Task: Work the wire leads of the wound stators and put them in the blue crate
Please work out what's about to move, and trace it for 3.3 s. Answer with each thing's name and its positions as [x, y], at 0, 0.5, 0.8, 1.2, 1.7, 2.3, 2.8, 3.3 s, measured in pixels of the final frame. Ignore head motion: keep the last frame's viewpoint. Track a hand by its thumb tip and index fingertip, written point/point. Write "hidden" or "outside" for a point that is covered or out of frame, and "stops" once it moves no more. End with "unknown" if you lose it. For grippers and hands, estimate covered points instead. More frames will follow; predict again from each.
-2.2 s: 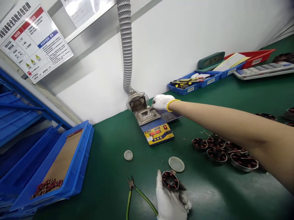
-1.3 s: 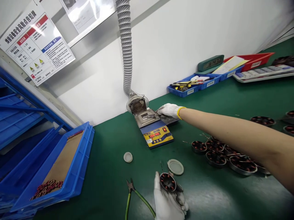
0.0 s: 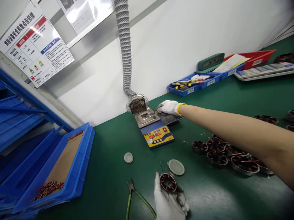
copper-wound stator: [168, 183] [168, 183] [168, 183] [169, 183] [165, 182] [159, 177] [177, 179] [200, 175]
small metal scraper: [155, 111] [150, 114] [150, 114] [170, 108] hidden hidden hidden hidden
left hand: [156, 175]/[172, 177] [155, 174]/[171, 176] [155, 174]/[171, 176] [156, 175]/[173, 177] [153, 171]/[168, 176] [150, 168]/[160, 173] [163, 178]/[168, 173] [143, 170]/[154, 167]
right hand: [154, 113]/[157, 112] [150, 115]/[154, 115] [150, 115]/[153, 115] [169, 112]/[171, 110] [163, 121]/[160, 117] [165, 137]/[158, 131] [176, 188]/[170, 166] [199, 185]/[189, 163]

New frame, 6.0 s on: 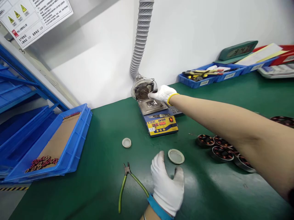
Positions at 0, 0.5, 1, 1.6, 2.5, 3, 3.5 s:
copper-wound stator: hidden hidden [211, 126] [278, 198] hidden hidden hidden
left hand: [177, 167]/[162, 152] [177, 167]/[162, 152] [178, 165]/[161, 152] [170, 162]/[158, 151] unknown

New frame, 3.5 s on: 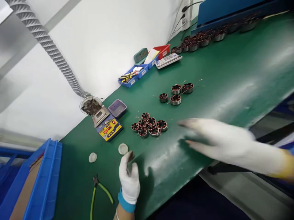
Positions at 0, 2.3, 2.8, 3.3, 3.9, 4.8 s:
copper-wound stator: [154, 131] [137, 161] [124, 161] [113, 161] [114, 161] [118, 161]
left hand: [133, 160]/[130, 154] [116, 161]/[126, 162] [111, 159]/[116, 158] [102, 166]/[105, 162] [105, 164]/[105, 164] [108, 164]/[107, 163]

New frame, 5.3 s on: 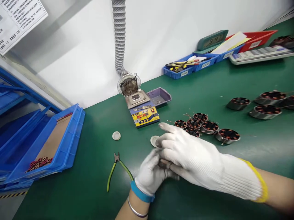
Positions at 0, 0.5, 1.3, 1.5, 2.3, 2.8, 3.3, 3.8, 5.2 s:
copper-wound stator: [163, 163] [156, 155] [158, 161] [158, 162] [172, 174] [171, 168] [160, 154] [167, 162] [162, 134]
left hand: [154, 149]/[155, 159] [146, 147]/[149, 153] [151, 147]/[165, 160] [152, 147]/[165, 161] [160, 150]/[172, 164] [162, 154]/[175, 164] [160, 156]/[151, 142] [163, 160]/[155, 141] [135, 139]/[138, 137]
right hand: [163, 156]/[164, 162] [165, 158]/[165, 166] [177, 155]/[173, 150] [171, 160]/[164, 155] [174, 159]/[170, 166] [173, 159]/[172, 166] [163, 166]/[161, 147] unknown

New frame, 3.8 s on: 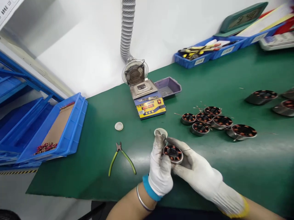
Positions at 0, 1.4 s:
copper-wound stator: [173, 155] [168, 126]
left hand: [170, 152]/[161, 133] [138, 130]/[141, 129]

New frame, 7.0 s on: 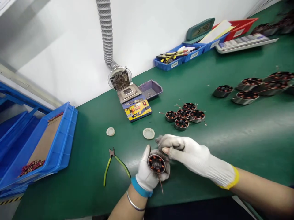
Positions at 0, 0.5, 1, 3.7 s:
copper-wound stator: [157, 164] [157, 165] [163, 162] [153, 158]
right hand: [161, 147]/[162, 154] [161, 157]/[158, 165] [164, 151]/[165, 157] [161, 146]/[153, 143]

